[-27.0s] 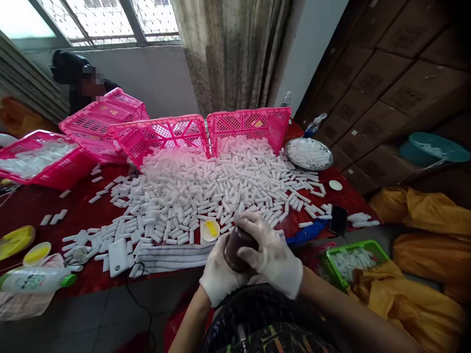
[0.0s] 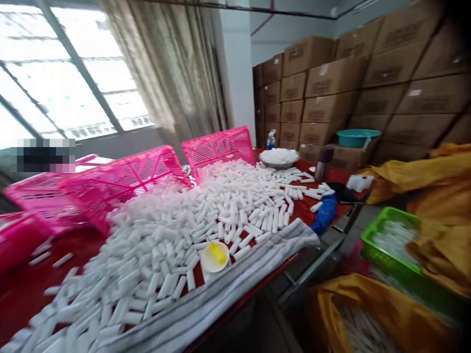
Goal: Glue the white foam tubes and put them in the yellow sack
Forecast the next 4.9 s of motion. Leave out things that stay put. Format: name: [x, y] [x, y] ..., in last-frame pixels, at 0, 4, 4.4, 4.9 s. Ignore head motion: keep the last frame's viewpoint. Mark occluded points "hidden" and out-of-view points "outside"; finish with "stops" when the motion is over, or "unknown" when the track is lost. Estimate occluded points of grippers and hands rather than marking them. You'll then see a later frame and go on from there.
grey striped towel: [228, 286] [228, 286] [228, 286] [264, 252]

